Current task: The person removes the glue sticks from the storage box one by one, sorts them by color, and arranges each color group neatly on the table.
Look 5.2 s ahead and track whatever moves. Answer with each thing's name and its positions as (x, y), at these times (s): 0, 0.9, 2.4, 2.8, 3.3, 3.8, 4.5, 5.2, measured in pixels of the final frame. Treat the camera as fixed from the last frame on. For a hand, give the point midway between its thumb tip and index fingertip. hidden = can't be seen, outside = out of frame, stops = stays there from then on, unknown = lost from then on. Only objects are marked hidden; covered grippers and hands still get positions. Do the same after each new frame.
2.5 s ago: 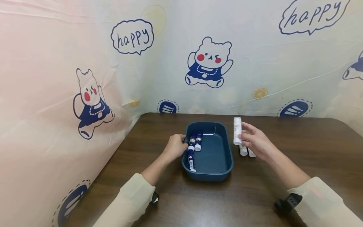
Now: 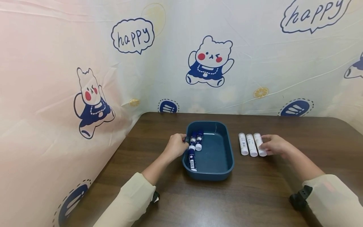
right hand: (256, 144) (256, 146) (253, 136) (242, 136) (232, 136) (223, 136) (207, 143) (197, 152)

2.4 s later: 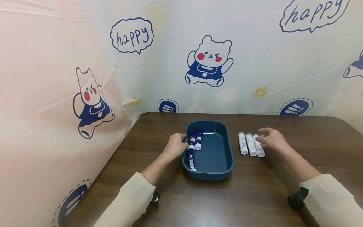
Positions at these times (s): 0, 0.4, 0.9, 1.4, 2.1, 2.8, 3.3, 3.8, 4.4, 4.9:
right hand: (253, 136) (242, 136) (232, 136) (222, 136) (207, 143) (196, 152) (193, 157) (190, 160) (187, 160) (187, 164)

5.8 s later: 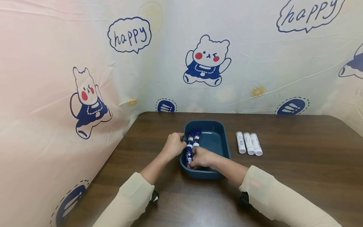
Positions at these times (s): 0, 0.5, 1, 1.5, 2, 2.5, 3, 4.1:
blue glue stick: (189, 158) (189, 157) (189, 155) (190, 150) (200, 146) (215, 145) (232, 148) (245, 161)
right hand: (184, 159) (184, 158) (185, 154) (187, 149) (197, 144) (212, 143) (229, 146) (242, 160)

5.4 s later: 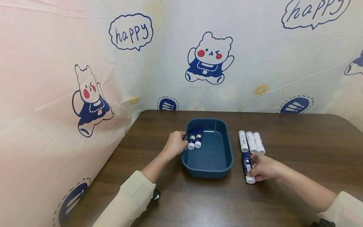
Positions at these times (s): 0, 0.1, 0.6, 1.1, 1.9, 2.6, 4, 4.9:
right hand: (245, 168) (245, 168) (246, 168) (246, 168) (247, 168) (250, 168) (241, 147) (216, 132)

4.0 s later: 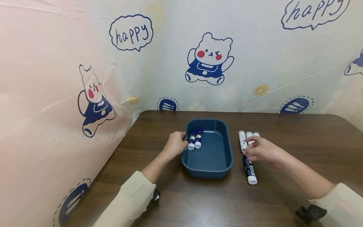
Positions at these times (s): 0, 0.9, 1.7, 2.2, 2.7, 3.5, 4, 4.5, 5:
right hand: (240, 147) (216, 133) (200, 132) (194, 133) (195, 135) (192, 142) (193, 143) (194, 140) (193, 136)

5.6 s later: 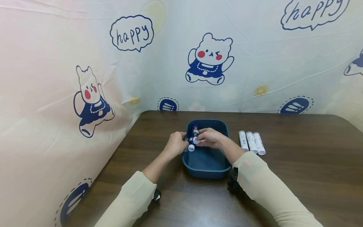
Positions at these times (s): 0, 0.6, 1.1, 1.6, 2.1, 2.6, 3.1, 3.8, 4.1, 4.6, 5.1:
blue glue stick with red logo: (196, 133) (197, 130) (202, 130) (210, 132) (226, 135) (240, 140) (250, 148) (260, 162) (261, 165) stops
right hand: (192, 135) (193, 131) (199, 131) (208, 134) (224, 138) (238, 144) (248, 152) (259, 165) (260, 168) stops

